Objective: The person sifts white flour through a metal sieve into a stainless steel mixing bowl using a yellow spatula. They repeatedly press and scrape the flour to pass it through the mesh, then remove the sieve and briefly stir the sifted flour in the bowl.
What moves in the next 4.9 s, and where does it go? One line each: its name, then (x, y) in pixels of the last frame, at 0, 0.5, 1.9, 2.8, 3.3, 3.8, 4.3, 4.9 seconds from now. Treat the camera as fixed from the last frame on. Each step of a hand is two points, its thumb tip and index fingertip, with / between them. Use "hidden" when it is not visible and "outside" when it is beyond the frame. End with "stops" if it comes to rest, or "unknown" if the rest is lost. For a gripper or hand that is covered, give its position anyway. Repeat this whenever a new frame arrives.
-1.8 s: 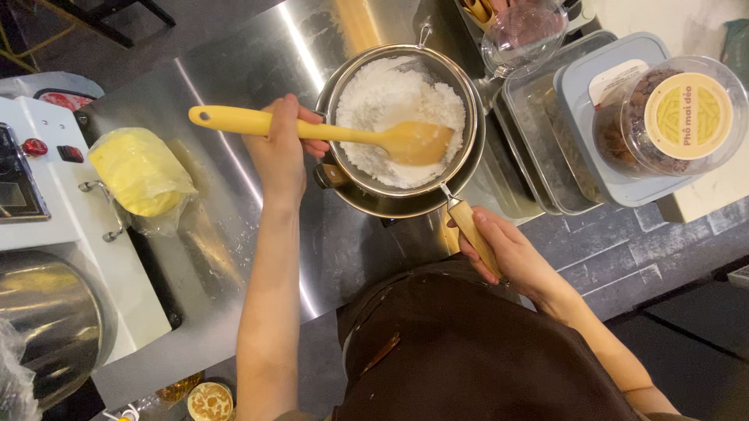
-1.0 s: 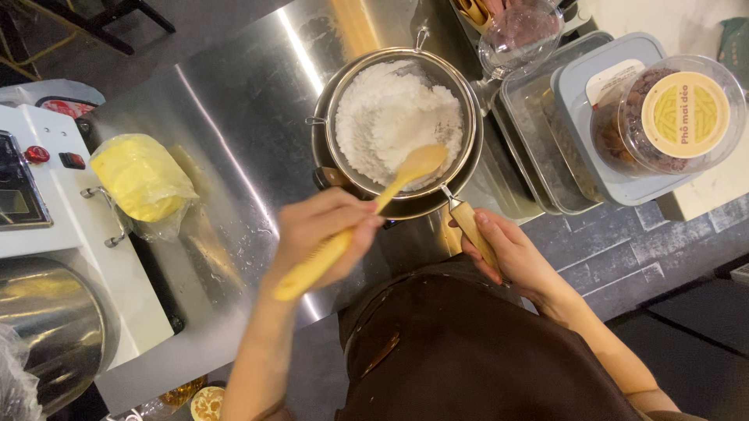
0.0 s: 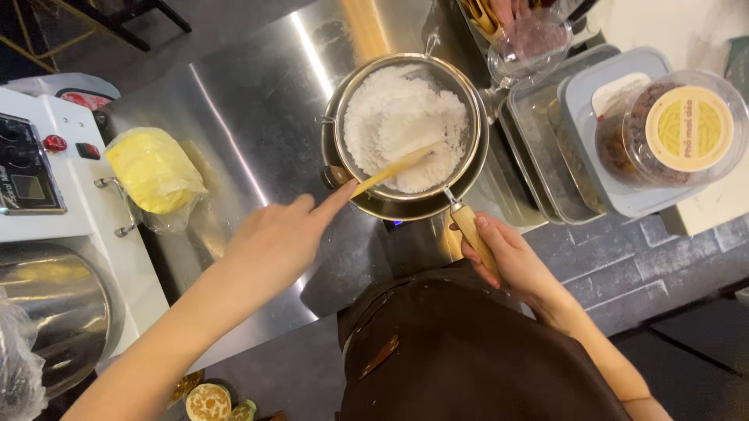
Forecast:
yellow spatula: (360, 188) (364, 179) (380, 193) (386, 174) (369, 154) (358, 163) (353, 129) (369, 131)
left hand: (307, 231)/(349, 178) (314, 240)/(349, 178) (351, 249)/(357, 214) (360, 217)/(377, 161) (341, 186)/(368, 137) (328, 166)/(350, 159) (309, 160)/(343, 122) (321, 183)/(358, 131)
right hand: (481, 217)/(458, 234) (473, 221)/(450, 229) (475, 216)/(460, 233) (465, 213)/(445, 225) (464, 208)/(444, 221) (471, 217)/(453, 232) stops

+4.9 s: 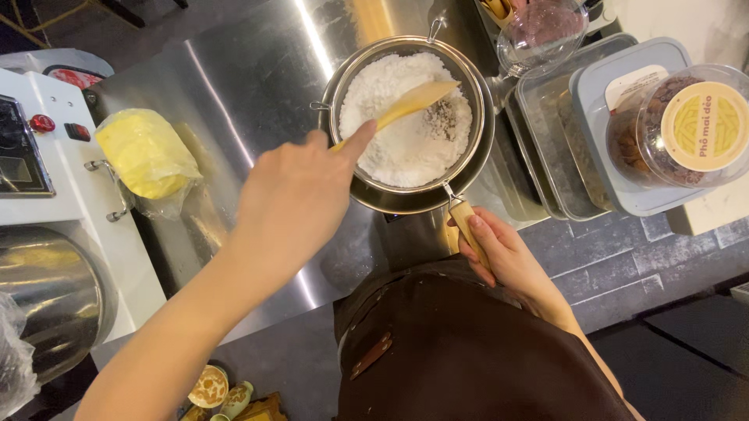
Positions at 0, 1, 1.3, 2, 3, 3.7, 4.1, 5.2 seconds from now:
yellow spatula: (372, 125) (345, 107) (370, 166) (380, 133) (348, 120) (354, 109) (336, 192) (343, 154)
left hand: (320, 178)/(361, 124) (310, 163)/(337, 107) (330, 206)/(363, 153) (345, 177)/(370, 114) (319, 128)/(343, 114) (307, 150)/(346, 108) (297, 228)/(346, 177) (303, 192)/(327, 153)

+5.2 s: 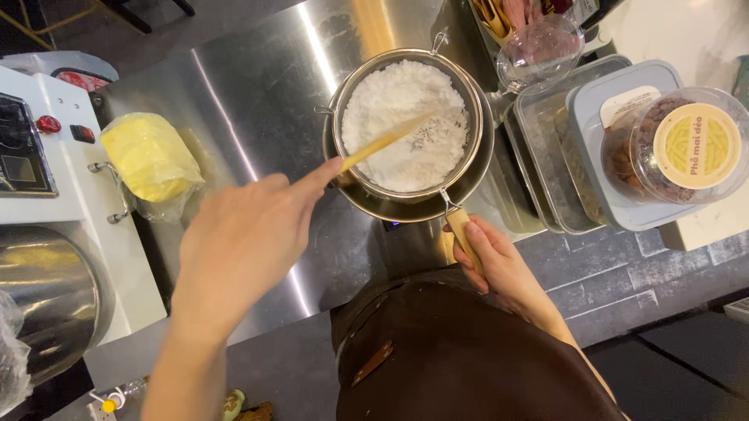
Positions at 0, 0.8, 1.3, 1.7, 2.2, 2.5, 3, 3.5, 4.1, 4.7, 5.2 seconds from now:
yellow spatula: (349, 161) (348, 167) (353, 167) (352, 169) (349, 174) (341, 176) (343, 173) (386, 187) (403, 195) (416, 203) (400, 190)
metal sieve with wooden handle: (408, 125) (419, 121) (417, 122) (418, 121) (435, 132) (424, 135) (422, 127) (430, 120) (433, 119) (433, 116) (428, 123)
left hand: (308, 197)/(333, 160) (305, 224)/(321, 183) (307, 227)/(322, 185) (309, 230)/(322, 190) (306, 234)/(315, 194) (300, 238)/(306, 197) (299, 240)/(306, 202) (348, 248)/(352, 218) (357, 245)/(362, 221) (361, 246)/(370, 221) (353, 241)/(353, 208)
right hand: (470, 225)/(448, 233) (475, 229)/(460, 240) (478, 229)/(467, 240) (477, 225)/(463, 237) (481, 244)/(467, 249) (481, 242)/(467, 248) (479, 239)/(465, 245) (491, 237)/(472, 247) (505, 234)/(478, 250) (511, 235)/(483, 253) (505, 238)/(481, 258)

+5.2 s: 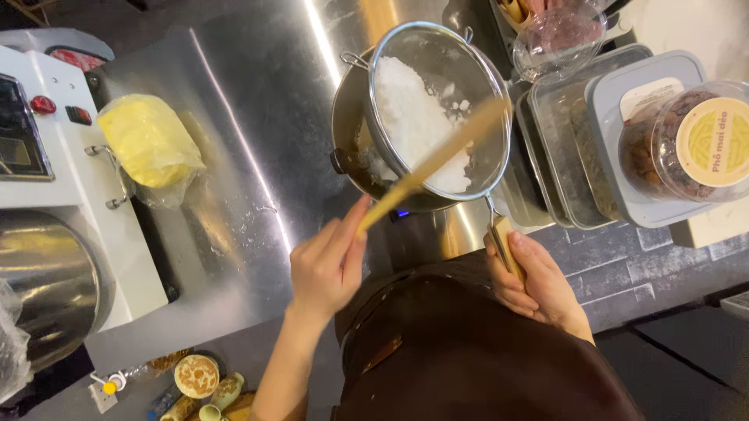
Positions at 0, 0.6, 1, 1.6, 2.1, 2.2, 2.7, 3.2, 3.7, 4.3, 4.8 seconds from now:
yellow spatula: (410, 182) (407, 185) (404, 184) (404, 178) (406, 169) (405, 168) (403, 174) (395, 170) (400, 183) (384, 187) (388, 163)
left hand: (360, 233)/(361, 200) (358, 233)/(360, 201) (355, 229)/(357, 198) (354, 225)/(356, 193) (359, 219)/(360, 187) (359, 216)/(359, 184) (356, 220)/(358, 189) (351, 220)/(351, 188) (354, 221)/(356, 189) (346, 216)/(347, 207) (351, 215)/(351, 206)

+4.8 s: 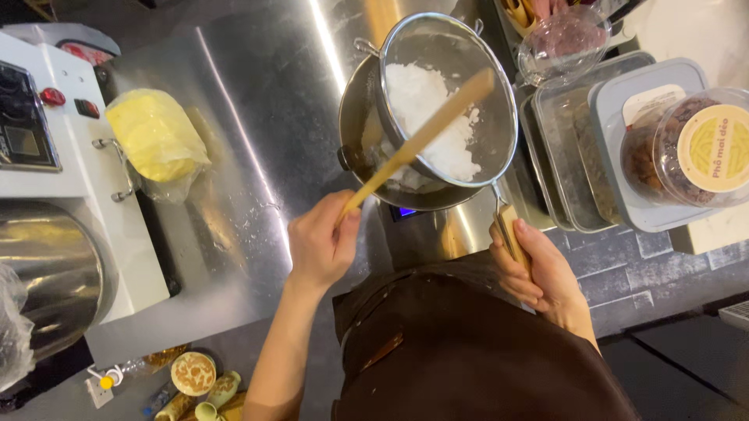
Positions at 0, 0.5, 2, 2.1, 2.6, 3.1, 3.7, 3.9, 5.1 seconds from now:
yellow spatula: (393, 163) (398, 192) (398, 163) (400, 180) (397, 171) (396, 169) (398, 165) (399, 172) (393, 168)

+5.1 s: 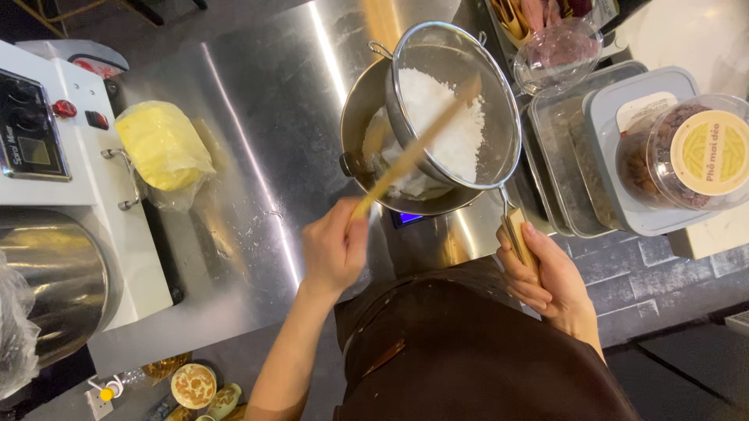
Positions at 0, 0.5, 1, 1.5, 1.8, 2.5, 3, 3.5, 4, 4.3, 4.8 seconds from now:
yellow spatula: (398, 168) (389, 164) (394, 181) (397, 170) (390, 166) (394, 194) (390, 160) (391, 187) (399, 168) (400, 170) (395, 174)

